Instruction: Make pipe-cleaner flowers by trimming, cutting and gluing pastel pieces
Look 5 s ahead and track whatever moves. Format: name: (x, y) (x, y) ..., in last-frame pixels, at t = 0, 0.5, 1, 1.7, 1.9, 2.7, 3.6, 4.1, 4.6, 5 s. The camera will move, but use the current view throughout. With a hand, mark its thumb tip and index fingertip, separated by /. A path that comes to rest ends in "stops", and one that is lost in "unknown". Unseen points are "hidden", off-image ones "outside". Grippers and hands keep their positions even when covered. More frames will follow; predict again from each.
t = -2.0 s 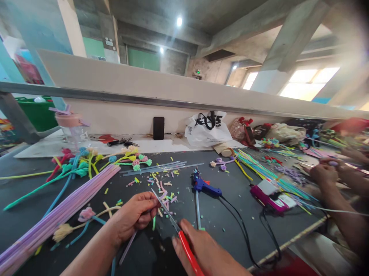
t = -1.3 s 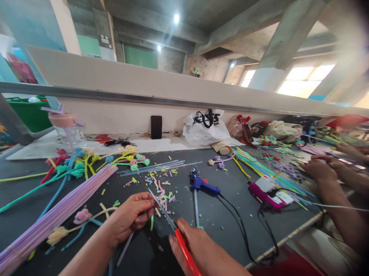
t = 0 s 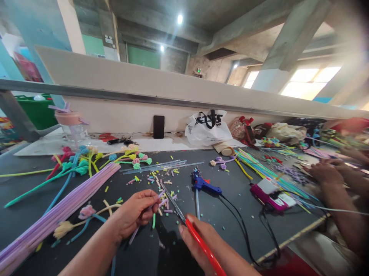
red and yellow handled scissors: (185, 220) (190, 215) (184, 214) (177, 213) hidden hidden (172, 224) (174, 222) (180, 215) (180, 216)
left hand: (160, 197)/(156, 204) (160, 197)/(157, 203) (157, 195)/(155, 201) (158, 194)/(155, 201) (158, 192)/(155, 200) (154, 189)/(152, 196) (158, 194)/(156, 200) (157, 196)/(155, 202) (156, 193)/(155, 197) (157, 193)/(156, 201)
right hand: (178, 227)/(189, 238) (184, 216)/(186, 231) unknown

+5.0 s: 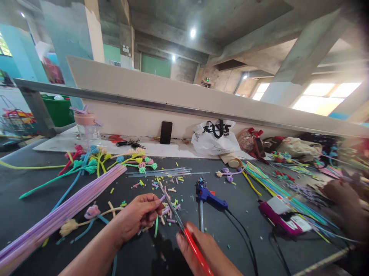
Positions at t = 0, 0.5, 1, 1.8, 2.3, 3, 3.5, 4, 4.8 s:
red and yellow handled scissors: (184, 228) (178, 235) (176, 238) (178, 228) (182, 233) (182, 235) (177, 237) (176, 238) (181, 230)
lilac pipe cleaner: (142, 228) (161, 201) (163, 201) (162, 207) (163, 204) (164, 202) (164, 203) (162, 206) (161, 205)
left hand: (161, 200)/(160, 209) (161, 203)/(161, 208) (161, 205)/(161, 209) (162, 206)/(160, 212) (163, 204)/(160, 208) (162, 205)/(160, 211) (164, 208)/(161, 212) (165, 210)/(161, 212) (163, 206)/(156, 214)
right hand: (180, 235)/(184, 247) (174, 245)/(177, 245) (178, 248)/(177, 242) (176, 241)/(176, 247) (181, 244)/(183, 249) (181, 246)/(182, 247) (181, 248)/(179, 245) (181, 247)/(179, 246) (181, 240)/(182, 248)

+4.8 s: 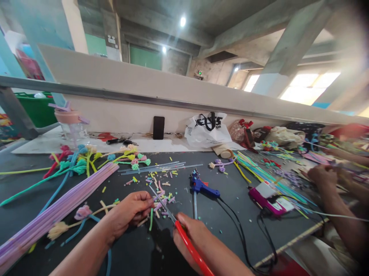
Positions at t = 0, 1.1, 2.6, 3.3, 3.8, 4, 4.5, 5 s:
red and yellow handled scissors: (175, 221) (174, 219) (176, 224) (174, 221) (175, 221) (175, 220) (174, 220) (190, 211)
left hand: (156, 200)/(149, 208) (156, 196)/(149, 204) (151, 191)/(153, 200) (158, 199)/(153, 207) (158, 200)/(152, 207) (157, 199)/(152, 207) (158, 199)/(151, 207) (151, 188)/(151, 193)
right hand: (175, 230)/(176, 237) (174, 232)/(176, 235) (176, 237)/(181, 240) (177, 232)/(181, 238) (179, 236)/(183, 238) (178, 235)/(182, 235) (177, 228)/(180, 234) (194, 219)/(181, 223)

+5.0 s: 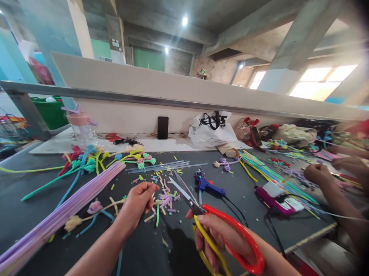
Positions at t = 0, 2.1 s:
red and yellow handled scissors: (197, 209) (127, 208)
right hand: (201, 215)/(187, 220) (123, 234)/(111, 234)

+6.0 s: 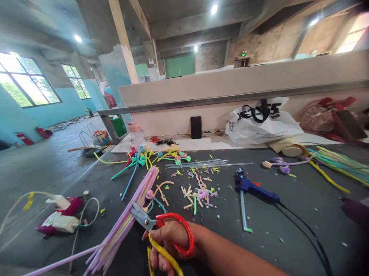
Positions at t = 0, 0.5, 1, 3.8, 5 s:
red and yellow handled scissors: (151, 225) (165, 215) (185, 194) (205, 173) (209, 198)
lilac pipe cleaner: hidden hidden (128, 192) (195, 174) (155, 185)
right hand: (150, 235)/(144, 241) (170, 228)/(163, 240) (189, 203)/(177, 203) (204, 180)/(198, 180) (203, 201)/(199, 194)

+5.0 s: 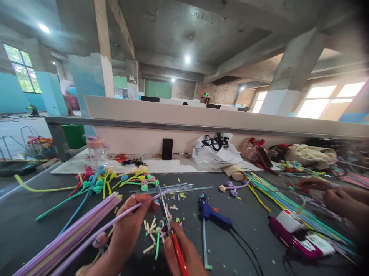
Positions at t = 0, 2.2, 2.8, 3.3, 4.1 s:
red and yellow handled scissors: (171, 234) (175, 250) (172, 250) (178, 241) (171, 246)
lilac pipe cleaner: (107, 227) (108, 241) (109, 237) (112, 241) (105, 236)
left hand: (150, 199)/(149, 200) (160, 213)/(159, 215) (159, 213)/(157, 218) (156, 217)/(155, 224) (158, 212)/(155, 219)
right hand: (164, 241)/(161, 229) (170, 254)/(169, 265) (165, 258)/(166, 257) (173, 238)/(172, 255) (166, 252)/(164, 260)

